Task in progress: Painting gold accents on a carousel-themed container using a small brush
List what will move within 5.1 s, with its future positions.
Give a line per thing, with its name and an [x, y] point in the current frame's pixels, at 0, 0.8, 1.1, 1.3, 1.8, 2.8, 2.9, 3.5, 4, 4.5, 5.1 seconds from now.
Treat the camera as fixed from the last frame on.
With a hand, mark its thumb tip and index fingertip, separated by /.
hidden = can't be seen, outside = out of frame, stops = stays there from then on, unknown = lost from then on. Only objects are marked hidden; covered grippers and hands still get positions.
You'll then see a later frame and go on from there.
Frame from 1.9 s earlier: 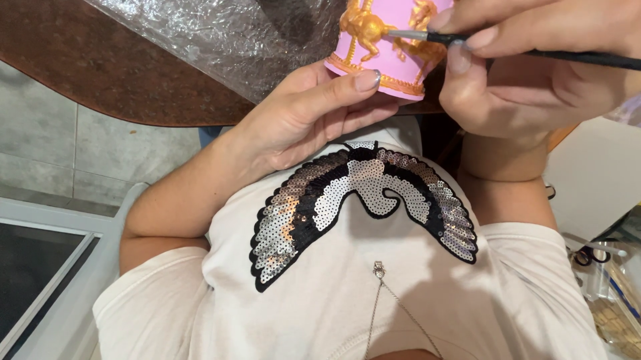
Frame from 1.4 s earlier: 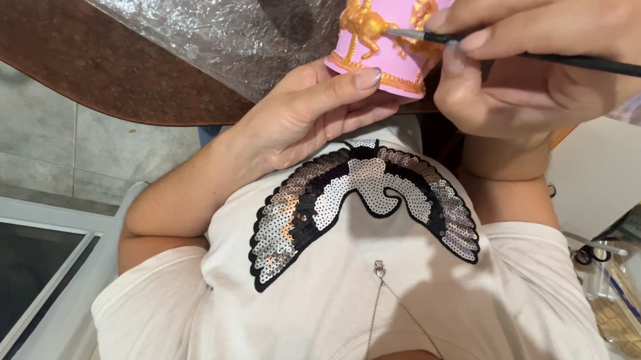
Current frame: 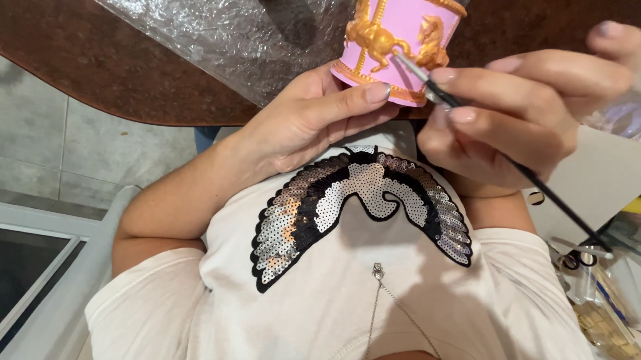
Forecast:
pink carousel container with gold horses: [397, 42] [399, 51] [409, 69] [401, 79] [397, 86] [397, 84] [397, 83] [395, 81] [391, 83] stops
small black-handled paintbrush: [501, 152] [584, 125] [629, 126] [598, 153] [530, 208] [528, 207] [533, 204] [506, 213] [527, 203] [522, 206] [511, 216]
left hand: [380, 95]/[399, 72] [393, 105]/[411, 87] [411, 136]/[369, 87] [405, 143]/[337, 88] [386, 156]/[324, 78] [391, 170]/[323, 70] [392, 167]/[323, 70] [392, 164]/[321, 67] [383, 164]/[316, 72] stops
right hand: [454, 108]/[450, 112] [561, 119]/[581, 135] outside/[594, 129] [611, 166]/[596, 172] [512, 209]/[500, 194] [503, 199]/[496, 188] [500, 200]/[502, 180] [484, 200]/[480, 195] [492, 188]/[495, 178] [503, 192]/[488, 181] [483, 204]/[479, 191]

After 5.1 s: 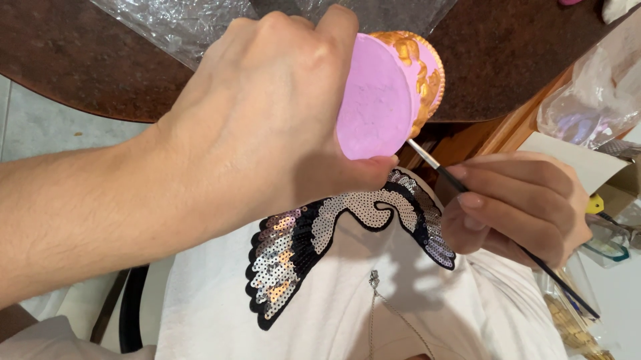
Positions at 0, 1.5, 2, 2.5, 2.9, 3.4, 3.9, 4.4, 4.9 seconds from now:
pink carousel container with gold horses: [393, 91] [402, 79] [380, 57] [379, 70] [370, 62] [373, 63] [366, 59] [372, 61] [374, 62]
small black-handled paintbrush: [503, 227] hidden hidden hidden [521, 197] [496, 196] [498, 198] [490, 196] [486, 202]
left hand: [377, 169]/[319, 72] [372, 161]/[392, 100] [372, 137]/[393, 69] [370, 159]/[396, 79] [375, 152]/[386, 60] [378, 151]/[393, 75] [369, 148]/[379, 69] [376, 148]/[389, 73] [376, 150]/[393, 75]

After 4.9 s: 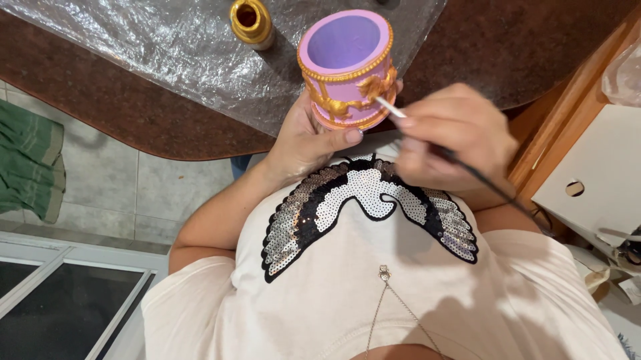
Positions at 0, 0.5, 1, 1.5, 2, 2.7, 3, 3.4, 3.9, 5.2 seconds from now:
pink carousel container with gold horses: [348, 71] [345, 69] [344, 66] [345, 65] [347, 65] [343, 68] [348, 79] [330, 96] [324, 101] [324, 103]
small black-handled paintbrush: [463, 165] outside outside [467, 135] [469, 133] [507, 135] [513, 155] [500, 172] [515, 144] [517, 111]
left hand: [362, 138]/[374, 76] [359, 136]/[375, 77] [358, 134]/[371, 72] [359, 130]/[367, 80] [360, 133]/[367, 82] [359, 138]/[369, 78] [369, 153]/[368, 62] [371, 152]/[380, 93] [373, 146]/[345, 63] [356, 126]/[312, 51]
right hand: [423, 116]/[411, 121] outside/[440, 15] outside/[432, 8] [428, 108]/[421, 101] [428, 107]/[423, 101] [475, 110]/[469, 110] [459, 141]/[468, 124] [449, 165]/[440, 153] [458, 135]/[433, 134] [468, 113]/[445, 110]

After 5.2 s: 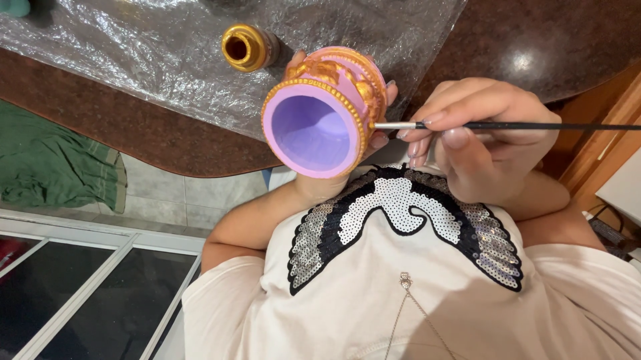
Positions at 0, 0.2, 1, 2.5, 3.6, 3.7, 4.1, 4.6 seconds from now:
pink carousel container with gold horses: [324, 111] [324, 111] [324, 110] [323, 104] [343, 76] [346, 74] stops
small black-handled paintbrush: [511, 125] [510, 128] [505, 144] [463, 207] [483, 167] [483, 173] [461, 162] [459, 164]
left hand: [355, 133]/[310, 58] [375, 147]/[310, 59] [319, 106]/[327, 59] [386, 138]/[388, 85] [378, 138]/[363, 83] [375, 135]/[350, 79] stops
right hand: [455, 129]/[434, 124] [451, 131]/[432, 126] [443, 143]/[425, 140] [416, 188]/[408, 178] [456, 133]/[448, 135] [451, 126]/[444, 140] [452, 115]/[424, 134] [446, 109]/[417, 134]

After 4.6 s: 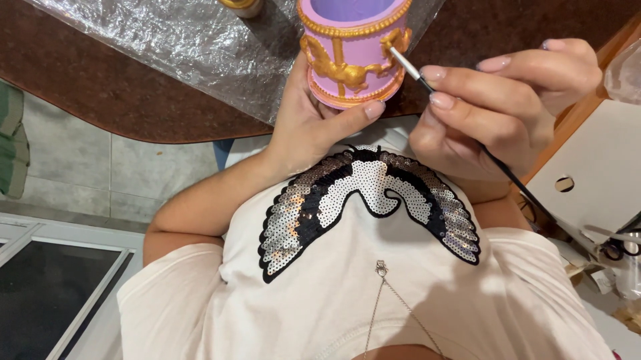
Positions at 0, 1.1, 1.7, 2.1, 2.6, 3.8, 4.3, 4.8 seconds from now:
small black-handled paintbrush: [476, 140] [475, 140] [477, 141] [477, 143] [490, 133] stops
left hand: [377, 110]/[349, 52] [378, 110]/[348, 51] [377, 110]/[348, 52] [378, 110]/[349, 51] [373, 113]/[353, 54] [369, 118]/[362, 59] stops
right hand: [465, 86]/[439, 107] [456, 90]/[437, 104] [456, 92]/[437, 109] [447, 101]/[438, 112] [477, 105]/[462, 110] [454, 94]/[444, 108] [450, 98]/[443, 111] [462, 94]/[452, 111]

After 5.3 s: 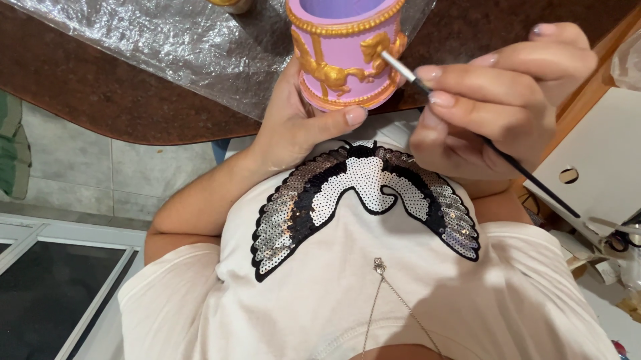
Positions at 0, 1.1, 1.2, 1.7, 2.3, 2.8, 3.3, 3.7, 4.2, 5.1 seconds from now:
small black-handled paintbrush: [481, 135] [487, 149] [489, 150] [487, 154] [486, 150] [488, 145] [492, 146] [487, 146] [498, 143] [524, 106]
left hand: [363, 116]/[353, 54] [368, 113]/[340, 44] [368, 113]/[339, 42] [369, 113]/[339, 40] [368, 111]/[332, 39] [366, 111]/[336, 43] [365, 112]/[336, 45] [364, 114]/[338, 44] [361, 118]/[347, 54] [351, 127]/[386, 74]
right hand: [449, 96]/[442, 108] [441, 109]/[439, 116] [440, 113]/[439, 116] [435, 118]/[436, 118] [435, 119]/[439, 116] [442, 112]/[441, 117] [442, 113]/[442, 115] [439, 112]/[442, 114] [450, 105]/[451, 112] [465, 84]/[475, 88]

